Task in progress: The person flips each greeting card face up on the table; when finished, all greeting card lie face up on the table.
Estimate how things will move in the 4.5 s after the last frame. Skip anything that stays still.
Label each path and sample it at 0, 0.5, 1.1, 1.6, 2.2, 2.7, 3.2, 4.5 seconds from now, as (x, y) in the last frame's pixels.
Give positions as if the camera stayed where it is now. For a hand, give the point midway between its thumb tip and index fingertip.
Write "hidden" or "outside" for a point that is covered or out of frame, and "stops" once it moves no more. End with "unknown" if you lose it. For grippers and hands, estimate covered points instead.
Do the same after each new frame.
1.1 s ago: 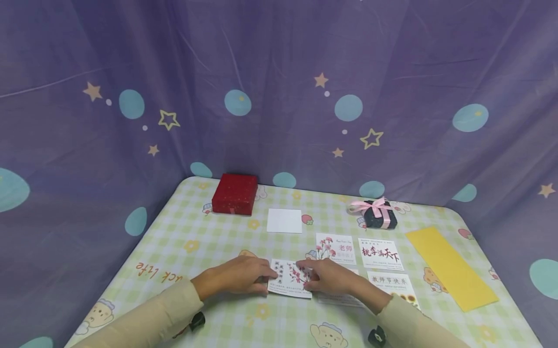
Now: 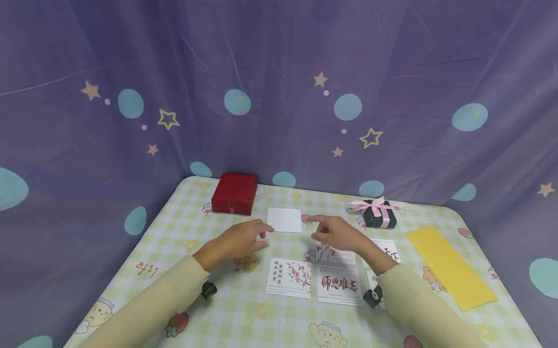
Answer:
white greeting card with red calligraphy: (284, 219) (284, 219) (284, 220) (284, 220) (285, 219) (288, 215) (294, 218) (293, 239)
left hand: (264, 239) (269, 216) (263, 215) (264, 216) (265, 213) (266, 208) (270, 223) (272, 245)
right hand: (302, 228) (296, 211) (291, 214) (292, 215) (295, 213) (297, 215) (299, 217) (296, 236)

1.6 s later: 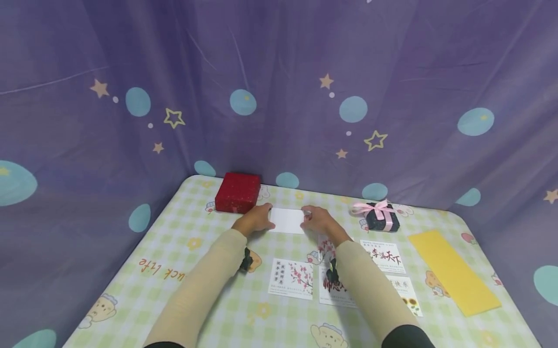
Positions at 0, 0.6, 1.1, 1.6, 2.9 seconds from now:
white greeting card with red calligraphy: (287, 220) (288, 219) (291, 215) (297, 218) (296, 240)
left hand: (267, 216) (268, 214) (270, 209) (273, 223) (275, 246)
right hand: (295, 216) (297, 214) (300, 216) (302, 217) (299, 237)

